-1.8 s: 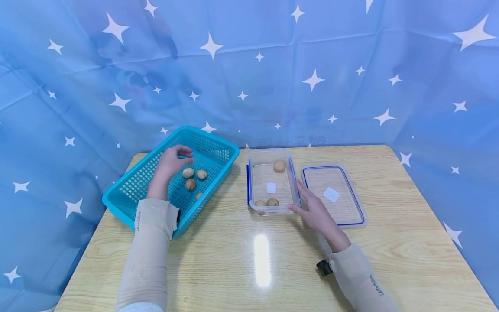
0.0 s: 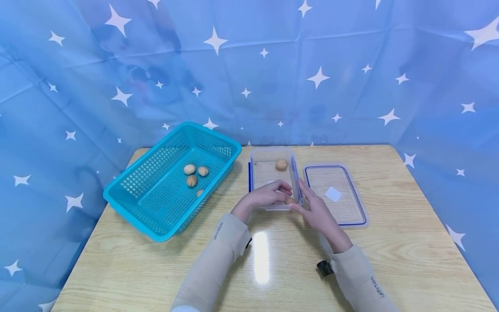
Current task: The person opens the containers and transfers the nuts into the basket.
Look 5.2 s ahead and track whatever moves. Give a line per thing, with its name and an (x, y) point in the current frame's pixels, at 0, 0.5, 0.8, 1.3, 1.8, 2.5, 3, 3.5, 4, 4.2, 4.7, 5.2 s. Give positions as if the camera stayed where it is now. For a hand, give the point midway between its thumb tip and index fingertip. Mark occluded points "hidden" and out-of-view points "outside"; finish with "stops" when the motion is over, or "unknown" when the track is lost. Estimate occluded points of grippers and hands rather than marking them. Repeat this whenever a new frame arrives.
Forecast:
brown walnut: (290, 201) (290, 200) (292, 199) (292, 190) (292, 186) (270, 154) (204, 107) (173, 127) (173, 145) (174, 150) (177, 155) (179, 167)
left hand: (297, 194) (299, 200) (300, 199) (300, 189) (299, 185) (276, 151) (210, 105) (178, 124) (178, 143) (179, 148) (183, 154) (184, 166)

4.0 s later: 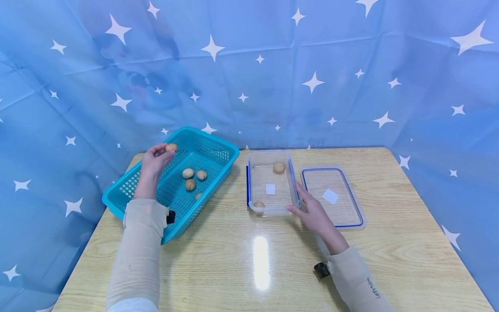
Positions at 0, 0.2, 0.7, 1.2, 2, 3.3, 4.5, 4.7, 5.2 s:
brown walnut: (172, 148) (172, 153) (175, 159) (177, 171) (188, 178) (194, 178) stops
left hand: (176, 147) (177, 152) (181, 157) (182, 169) (190, 176) (211, 145) (251, 145) (258, 149) (272, 157)

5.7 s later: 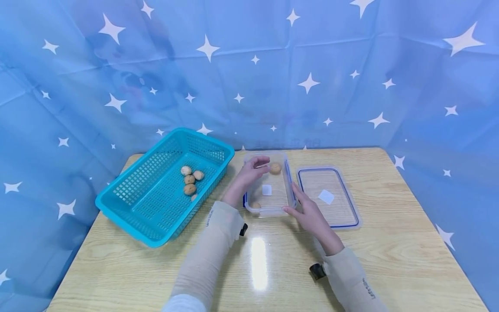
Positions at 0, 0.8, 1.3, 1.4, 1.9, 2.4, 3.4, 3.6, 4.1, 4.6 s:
brown walnut: (275, 168) (275, 167) (278, 170) (277, 171) (279, 173) (280, 175) (279, 164) (273, 148) (231, 118) (179, 129)
left hand: (277, 163) (282, 167) (283, 171) (283, 172) (284, 175) (285, 176) (285, 163) (279, 148) (235, 118) (185, 129)

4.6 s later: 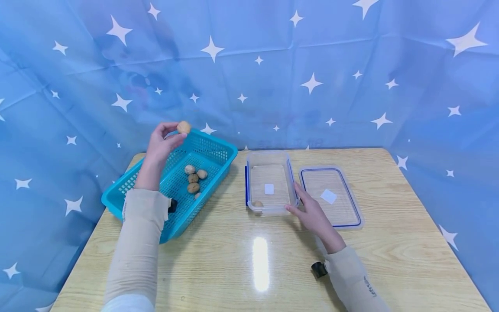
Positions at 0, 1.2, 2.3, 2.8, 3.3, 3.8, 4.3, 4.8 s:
brown walnut: (184, 128) (184, 177) stops
left hand: (189, 128) (190, 176) (190, 155) (201, 136) (223, 134) (243, 146) (259, 160) (280, 178)

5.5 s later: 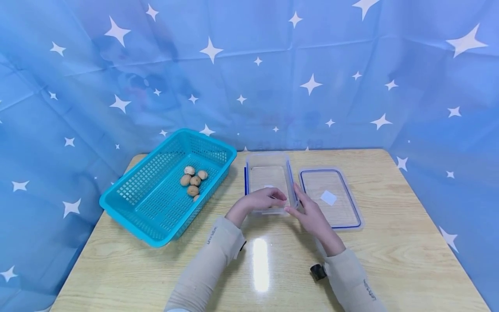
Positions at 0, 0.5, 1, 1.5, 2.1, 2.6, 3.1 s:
brown walnut: (274, 205) (285, 204) (286, 203) (287, 199) (277, 176) (209, 153) (180, 172)
left hand: (292, 202) (292, 204) (294, 202) (294, 197) (284, 173) (215, 150) (187, 171)

